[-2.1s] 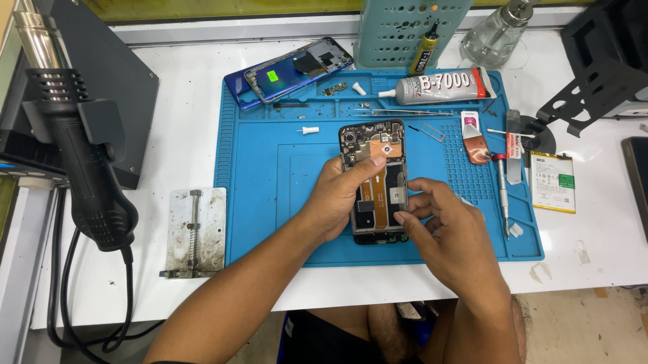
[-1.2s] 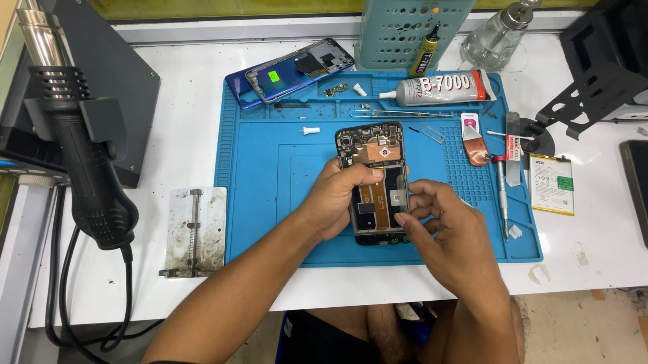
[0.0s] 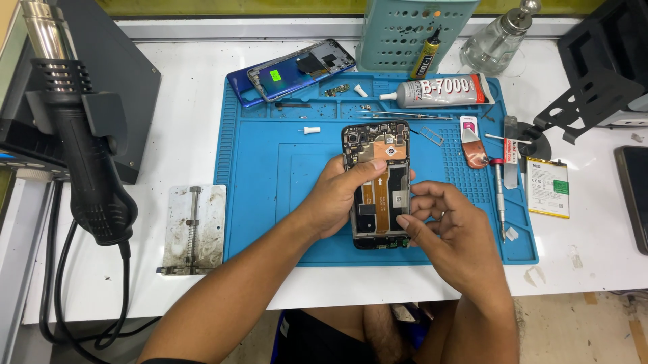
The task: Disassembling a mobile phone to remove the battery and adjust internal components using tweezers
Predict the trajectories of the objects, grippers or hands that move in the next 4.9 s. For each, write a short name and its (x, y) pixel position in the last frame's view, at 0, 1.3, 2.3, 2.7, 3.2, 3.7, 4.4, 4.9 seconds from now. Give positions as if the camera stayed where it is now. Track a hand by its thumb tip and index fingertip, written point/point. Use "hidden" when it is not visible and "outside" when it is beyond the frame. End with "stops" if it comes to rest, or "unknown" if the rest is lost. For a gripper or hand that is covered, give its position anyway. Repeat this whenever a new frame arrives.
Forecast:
opened phone with exposed circuit board: (379, 185) (382, 184) (389, 199) (397, 210) (399, 212) (392, 206) (385, 206) (381, 201)
left hand: (383, 164)/(402, 157) (386, 168)/(386, 151) (395, 182)/(402, 161) (406, 199)/(413, 178) (404, 197)/(417, 187) (399, 188)/(410, 172) (396, 183)/(405, 168) (395, 180)/(399, 173)
right hand: (402, 220)/(409, 192) (395, 208)/(413, 183) (424, 201)/(422, 195) (449, 186)/(447, 185) (451, 184)/(446, 185) (480, 180)/(474, 181) (508, 189)/(505, 186) (429, 135)/(420, 120)

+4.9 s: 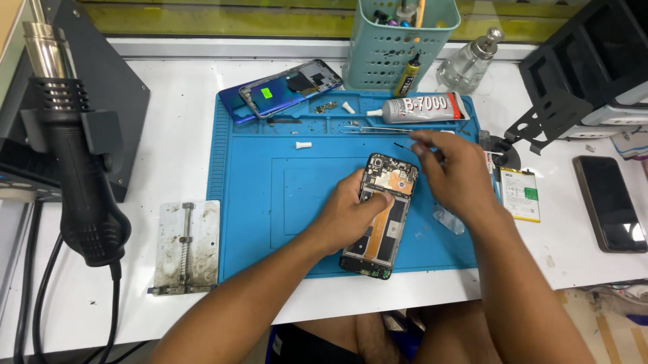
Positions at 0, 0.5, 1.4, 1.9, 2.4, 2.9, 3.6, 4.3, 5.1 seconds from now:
opened phone with exposed circuit board: (380, 215) (382, 214) (381, 217) (385, 216) (382, 210) (385, 212) (388, 224) (383, 220) (379, 232)
long metal tweezers: (388, 130) (390, 128) (407, 115) (455, 152) (447, 160) (457, 141) (520, 117) (515, 169) (500, 171)
left hand: (392, 195)/(396, 189) (391, 193)/(394, 186) (394, 198)/(395, 190) (397, 191)/(401, 179) (392, 185)/(395, 174) (392, 187)/(398, 180) (396, 194)/(400, 187) (391, 190)/(398, 182) (395, 202)/(385, 186)
right hand: (422, 152)/(413, 138) (393, 136)/(384, 121) (407, 115)/(406, 112) (465, 137)/(479, 123) (461, 164)/(451, 138) (474, 142)/(486, 125) (472, 142)/(472, 155) (455, 161)/(484, 161) (441, 177)/(467, 169)

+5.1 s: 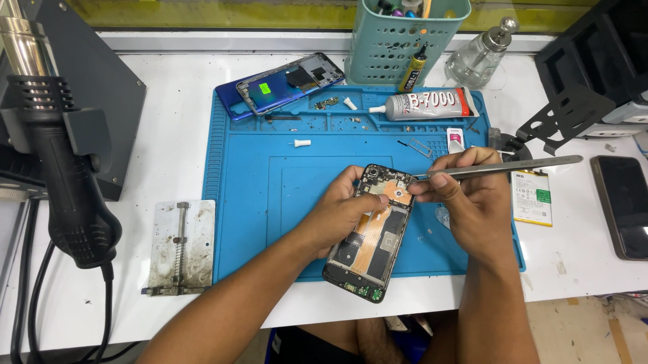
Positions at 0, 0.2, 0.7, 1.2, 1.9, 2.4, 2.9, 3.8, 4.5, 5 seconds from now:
opened phone with exposed circuit board: (373, 232) (372, 233) (376, 232) (375, 226) (376, 217) (378, 211) (379, 209) (375, 208) stops
long metal tweezers: (498, 168) (500, 168) (496, 168) (495, 172) (488, 188) (488, 179) (483, 175) (486, 181) (483, 181) (478, 184)
left hand: (389, 200)/(379, 183) (389, 197)/(386, 185) (390, 190)/(396, 196) (389, 196)/(391, 185) (387, 193)/(391, 177) (392, 188)/(394, 177) (392, 185)/(395, 176) (382, 178)/(385, 167) (382, 181)/(385, 170) (381, 184)/(384, 174)
right hand: (436, 174)/(463, 166) (437, 173)/(464, 168) (435, 173)/(461, 169) (430, 175)/(455, 168) (429, 178)/(448, 173) (430, 178)/(438, 172) (422, 184)/(437, 171) (424, 185)/(443, 178) (419, 186)/(437, 180) (417, 186)/(435, 181)

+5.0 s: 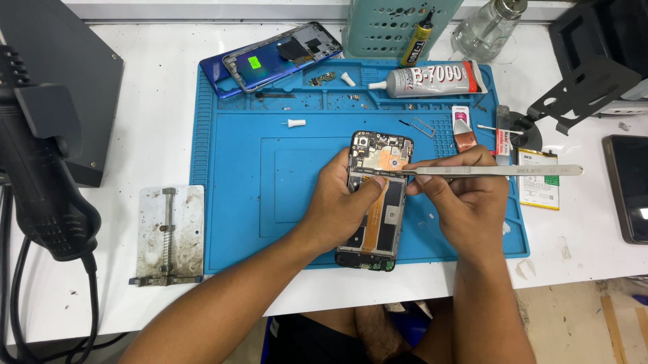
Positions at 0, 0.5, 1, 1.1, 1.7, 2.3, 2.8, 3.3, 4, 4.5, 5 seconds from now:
right hand: (423, 174)/(442, 167) (423, 173)/(441, 167) (420, 172)/(439, 168) (417, 170)/(436, 168) (415, 175)/(419, 167) (425, 171)/(427, 165) (423, 175)/(423, 168) (421, 177)/(423, 168) (415, 175)/(420, 171) (417, 174)/(423, 169) (423, 167)/(424, 167)

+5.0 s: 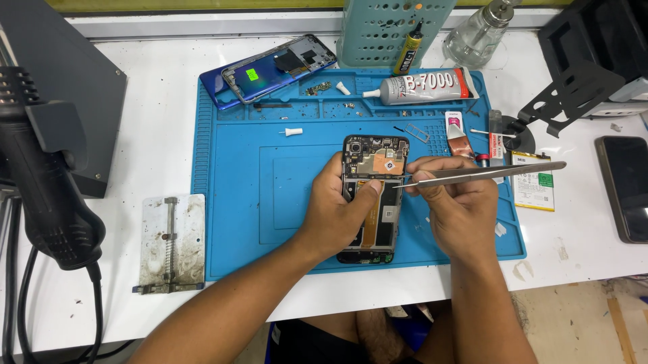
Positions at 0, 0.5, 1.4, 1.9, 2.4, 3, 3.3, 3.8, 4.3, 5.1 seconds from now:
long metal tweezers: (481, 174) (481, 176) (478, 174) (478, 174) (481, 181) (484, 187) (483, 189) (484, 183) (481, 179) (488, 193)

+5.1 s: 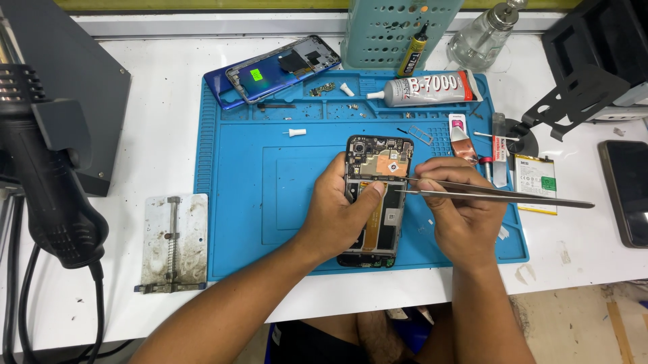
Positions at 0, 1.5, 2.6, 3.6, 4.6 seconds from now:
opened phone with exposed circuit board: (375, 201) (374, 207) (378, 207) (378, 210) (382, 215)
long metal tweezers: (493, 195) (483, 177) (486, 178) (480, 175) (485, 184)
left hand: (379, 181)/(385, 160) (380, 184)/(386, 166) (385, 185)/(392, 167) (387, 191)/(397, 176) (390, 196)/(399, 183)
right hand: (423, 179)/(423, 176) (414, 177)/(412, 177) (416, 180)/(416, 182) (416, 184)/(420, 189) (427, 196)/(427, 198)

